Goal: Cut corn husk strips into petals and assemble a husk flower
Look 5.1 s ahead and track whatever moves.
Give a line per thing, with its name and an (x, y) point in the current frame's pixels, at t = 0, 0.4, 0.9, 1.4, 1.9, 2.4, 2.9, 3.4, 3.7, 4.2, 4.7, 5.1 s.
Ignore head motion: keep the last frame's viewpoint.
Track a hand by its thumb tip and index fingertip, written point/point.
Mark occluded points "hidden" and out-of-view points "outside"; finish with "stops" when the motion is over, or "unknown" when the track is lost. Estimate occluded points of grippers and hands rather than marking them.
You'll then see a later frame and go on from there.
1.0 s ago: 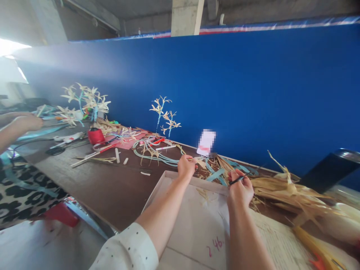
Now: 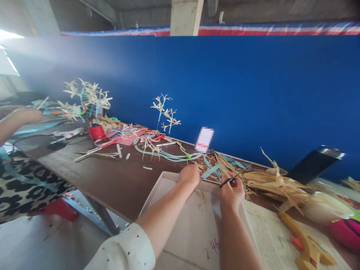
black-handled scissors: (231, 179) (230, 179) (233, 180) (239, 182) (238, 181) (238, 179) (233, 172) (231, 172) (232, 171) (231, 171) (228, 171) (228, 175)
left hand: (198, 172)/(199, 174) (205, 177)/(207, 178) (206, 170)/(200, 171) (217, 176)/(217, 179) (218, 168)/(218, 168) (214, 165)/(214, 163) (210, 161)/(209, 159) (211, 166)/(210, 163) (214, 165)/(212, 163) (211, 160)/(212, 158) (204, 170)/(206, 168) (202, 171)/(203, 172)
right hand: (224, 175)/(228, 172) (223, 175)/(228, 173) (226, 176)/(231, 174) (232, 175)/(237, 174) (229, 174)/(235, 174) (231, 173)/(236, 172) (226, 166)/(231, 165) (225, 166)/(230, 165) (226, 166)/(230, 165) (226, 165)/(229, 164) (223, 167)/(226, 166) (222, 170)/(225, 169)

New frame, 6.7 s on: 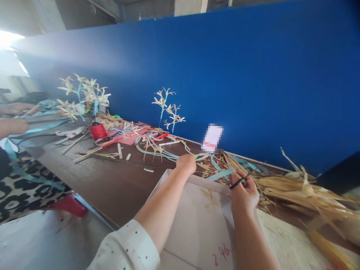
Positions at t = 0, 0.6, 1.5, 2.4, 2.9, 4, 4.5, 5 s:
left hand: (193, 169)/(194, 167) (193, 166)/(190, 164) (196, 166)/(197, 165) (208, 176)/(205, 174) (207, 173)/(204, 172) (209, 168)/(210, 165) (202, 162)/(205, 163) (205, 161)/(208, 162)

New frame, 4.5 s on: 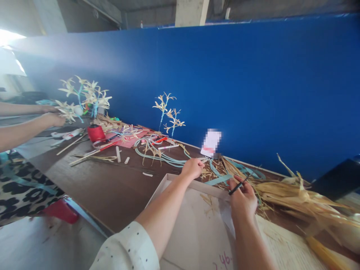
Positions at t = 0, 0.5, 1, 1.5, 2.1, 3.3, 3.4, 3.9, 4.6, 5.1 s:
black-handled scissors: (240, 184) (247, 188) (248, 188) (254, 191) (255, 190) (251, 189) (252, 189) (249, 189) stops
left hand: (201, 167)/(204, 167) (204, 166)/(207, 166) (209, 174)/(211, 174) (216, 175)/(215, 176) (210, 173)/(209, 174) (210, 177)/(212, 177) (209, 183)/(211, 183) (216, 196)/(207, 197) (203, 193)/(203, 193) (196, 196)/(199, 195)
right hand: (229, 178)/(235, 176) (238, 178)/(243, 178) (241, 179)/(244, 179) (248, 180)/(250, 180) (247, 179)/(249, 180) (244, 179)/(246, 179) (244, 179)/(246, 179) (241, 179)/(244, 178) (240, 178)/(243, 177) (238, 178)/(241, 177)

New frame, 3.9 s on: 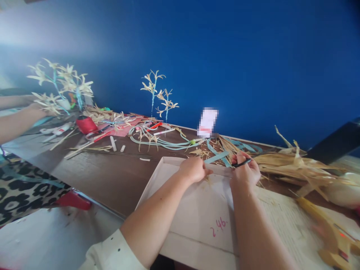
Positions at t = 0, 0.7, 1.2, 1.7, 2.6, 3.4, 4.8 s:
black-handled scissors: (245, 162) (244, 162) (243, 162) (244, 161) (214, 160) (213, 158) (239, 160)
left hand: (213, 172)/(204, 174) (200, 170)/(201, 171) (194, 174)/(197, 173) (194, 171)/(198, 172) (198, 168)/(198, 168) (208, 140)/(216, 153) (191, 135)/(191, 135)
right hand: (238, 154)/(240, 153) (236, 153)/(239, 151) (235, 153)/(237, 152) (235, 152)/(238, 151) (210, 155)/(211, 149) (206, 155)/(211, 152) (234, 147)/(232, 153)

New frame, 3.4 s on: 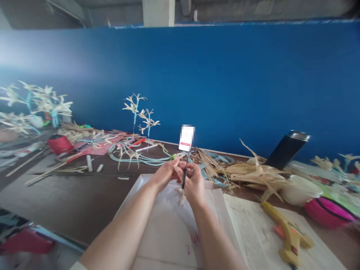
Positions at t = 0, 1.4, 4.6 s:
black-handled scissors: (185, 172) (208, 172) hidden
left hand: (179, 155)/(189, 166) (161, 152)/(163, 152) (154, 207)/(156, 203)
right hand: (178, 169)/(184, 166) (202, 161)/(202, 166) unknown

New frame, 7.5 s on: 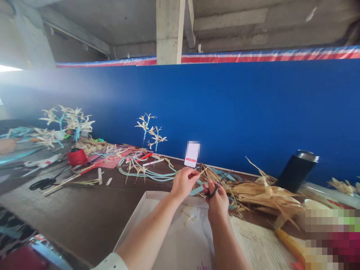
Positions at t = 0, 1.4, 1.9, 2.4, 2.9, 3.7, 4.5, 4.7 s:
black-handled scissors: (217, 187) (212, 187) (212, 186) (190, 189) (193, 189) (209, 185) (211, 184) (200, 185)
tan corn husk strip: (202, 173) (197, 179) (194, 178) (183, 170) (187, 172) (191, 176) (193, 175) (190, 172)
left hand: (198, 176)/(199, 176) (200, 178)/(197, 182) (193, 172)/(194, 178) (182, 166)/(184, 170) (186, 167)/(186, 172) (191, 170)/(193, 174) (194, 175)/(194, 177) (190, 170)/(189, 174)
right hand: (208, 180)/(210, 182) (202, 182)/(207, 178) (202, 181)/(205, 179) (185, 190)/(184, 194) (185, 188)/(186, 190) (197, 182)/(203, 177) (200, 182)/(202, 178) (193, 184)/(192, 184)

